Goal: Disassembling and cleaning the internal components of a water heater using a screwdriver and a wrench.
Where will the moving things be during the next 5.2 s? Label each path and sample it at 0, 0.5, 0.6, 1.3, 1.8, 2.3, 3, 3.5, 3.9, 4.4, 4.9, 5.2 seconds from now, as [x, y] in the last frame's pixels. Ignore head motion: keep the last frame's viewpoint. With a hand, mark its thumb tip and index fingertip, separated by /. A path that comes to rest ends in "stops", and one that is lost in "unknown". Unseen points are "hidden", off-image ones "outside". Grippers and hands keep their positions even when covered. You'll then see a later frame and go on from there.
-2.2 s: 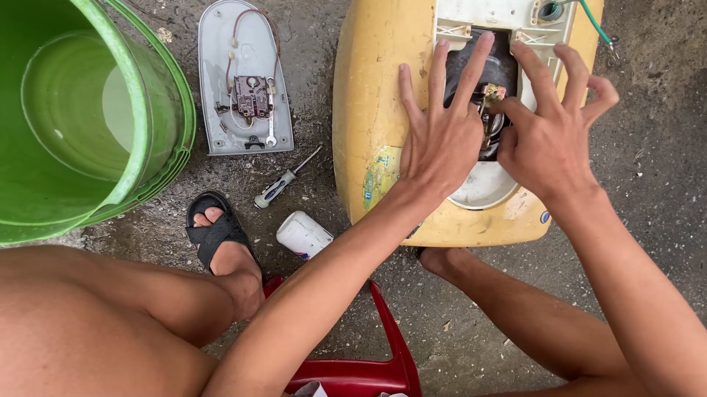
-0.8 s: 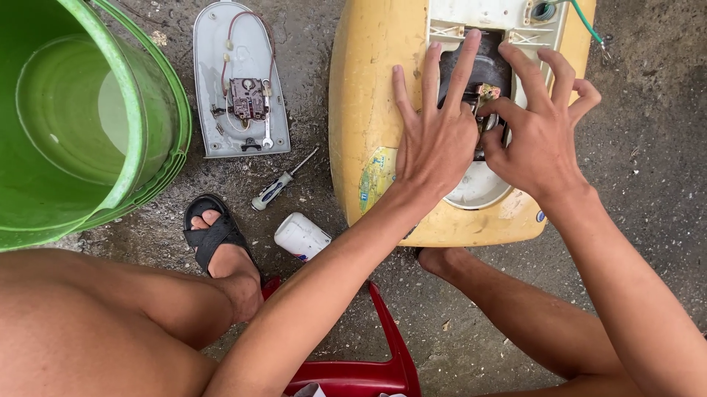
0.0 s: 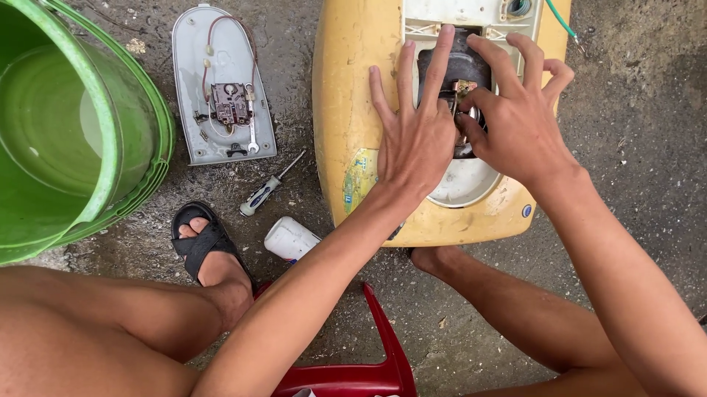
left hand: [436, 107]/[438, 115] [435, 104]/[439, 116] [434, 105]/[439, 116] [438, 109]/[442, 119] [434, 108]/[441, 112] [440, 108]/[441, 120] [446, 107]/[443, 118] [441, 106]/[444, 105] [441, 106]/[443, 114] [443, 109]/[443, 119] [451, 121]/[446, 121] [460, 123]/[451, 132]
right hand: [469, 114]/[472, 111] [467, 117]/[464, 106] [470, 112]/[467, 111] [482, 116]/[472, 115] [478, 118]/[473, 111] [477, 115]/[470, 110] [465, 116]/[464, 109] [478, 115]/[471, 109] [468, 115]/[466, 110] [471, 101]/[468, 109] [488, 133]/[482, 102] [611, 237]/[614, 231]

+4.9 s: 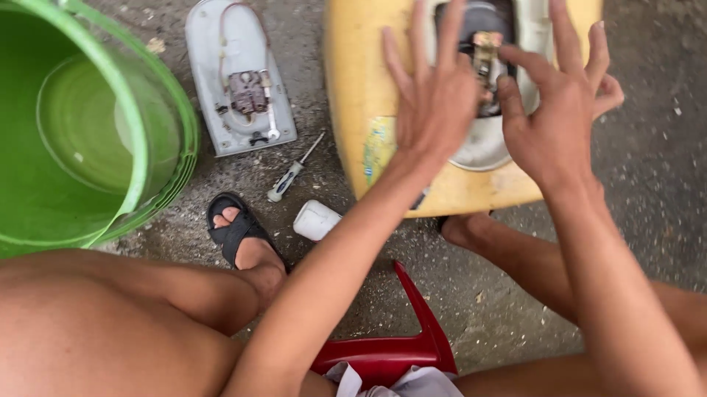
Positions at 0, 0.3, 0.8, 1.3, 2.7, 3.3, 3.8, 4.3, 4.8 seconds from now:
silver combination wrench: [270, 108] [270, 108] [270, 108] [270, 108] [514, 78] [612, 32] [555, 33] [535, 39] [519, 42]
left hand: [466, 78]/[461, 79] [476, 79]/[466, 90] [374, 94]/[367, 94] [263, 151]/[260, 154] [459, 98]/[454, 108] [491, 104]/[506, 10] [487, 103]/[478, 28] stops
right hand: [507, 85]/[498, 52] [660, 188]/[663, 181] [501, 190]/[496, 198] [393, 233]/[384, 229] [581, 78]/[578, 1] [660, 17]/[637, 18] [594, 16]/[575, 20] [567, 24]/[558, 23] [560, 32]/[537, 28]

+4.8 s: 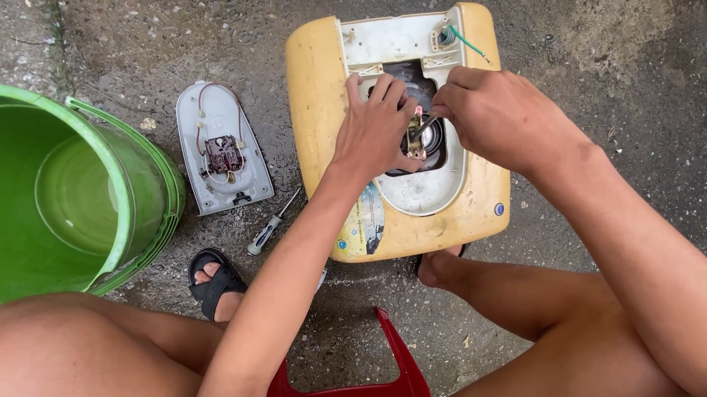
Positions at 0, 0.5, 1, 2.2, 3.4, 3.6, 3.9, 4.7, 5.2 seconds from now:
right hand: [459, 111]/[443, 109] [446, 106]/[469, 105] [475, 104]/[452, 103] [458, 101]/[454, 107] [481, 98]/[451, 106] [471, 101]/[454, 107] [464, 114]/[454, 102] [460, 108]/[459, 119] [458, 107]/[456, 116]

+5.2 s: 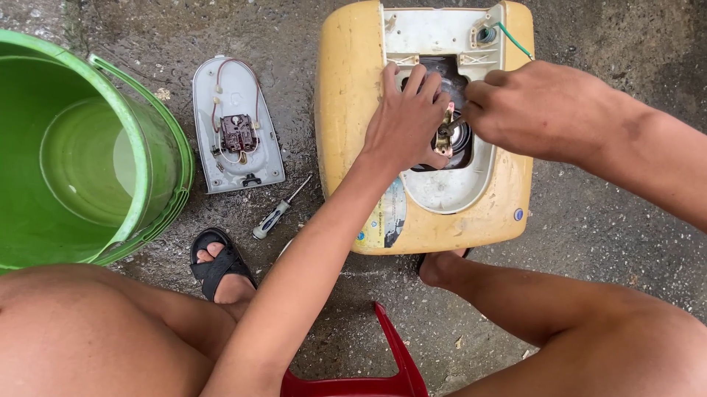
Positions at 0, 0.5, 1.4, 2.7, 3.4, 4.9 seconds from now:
right hand: [502, 105]/[498, 114] [521, 104]/[509, 110] [500, 96]/[493, 105] [514, 100]/[505, 106] [515, 106]/[499, 113] [509, 96]/[494, 108]

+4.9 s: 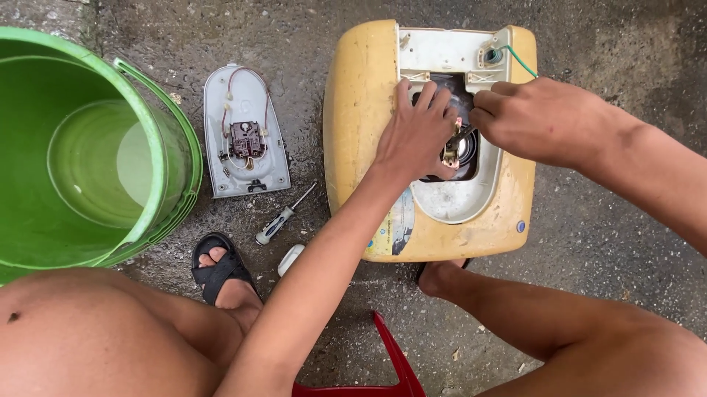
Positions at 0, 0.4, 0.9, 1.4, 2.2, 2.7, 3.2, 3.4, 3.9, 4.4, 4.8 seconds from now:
right hand: [514, 114]/[499, 124] [498, 122]/[499, 117] [525, 119]/[511, 120] [513, 128]/[508, 124] [517, 117]/[513, 128] [519, 115]/[510, 124] [511, 124]/[506, 122] [517, 127]/[510, 117] [516, 135]/[509, 120] [519, 117]/[502, 126] [508, 118]/[494, 122]

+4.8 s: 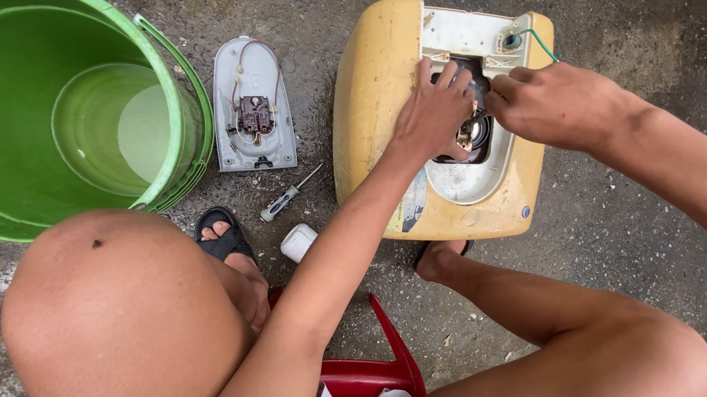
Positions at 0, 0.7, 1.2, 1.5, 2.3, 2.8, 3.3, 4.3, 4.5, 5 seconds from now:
silver combination wrench: [481, 114] [479, 117] [495, 113] [500, 113] [472, 120] [484, 118] [487, 115] [524, 168] [529, 174] [506, 171]
left hand: [470, 156]/[455, 110] [469, 156]/[456, 111] [467, 158]/[460, 105] [468, 160]/[459, 106] [469, 159]/[454, 112] [469, 156]/[461, 103] [468, 155]/[459, 104] [289, 184]/[283, 185] [288, 200]/[280, 193] [267, 159]/[252, 163]
right hand: [527, 101]/[512, 104] [507, 101]/[510, 104] [529, 107]/[515, 110] [510, 117]/[529, 114] [502, 107]/[507, 113] [512, 106]/[541, 116] [490, 106]/[523, 111] [526, 188]/[511, 185] [529, 189]/[525, 190] [508, 184]/[515, 192]

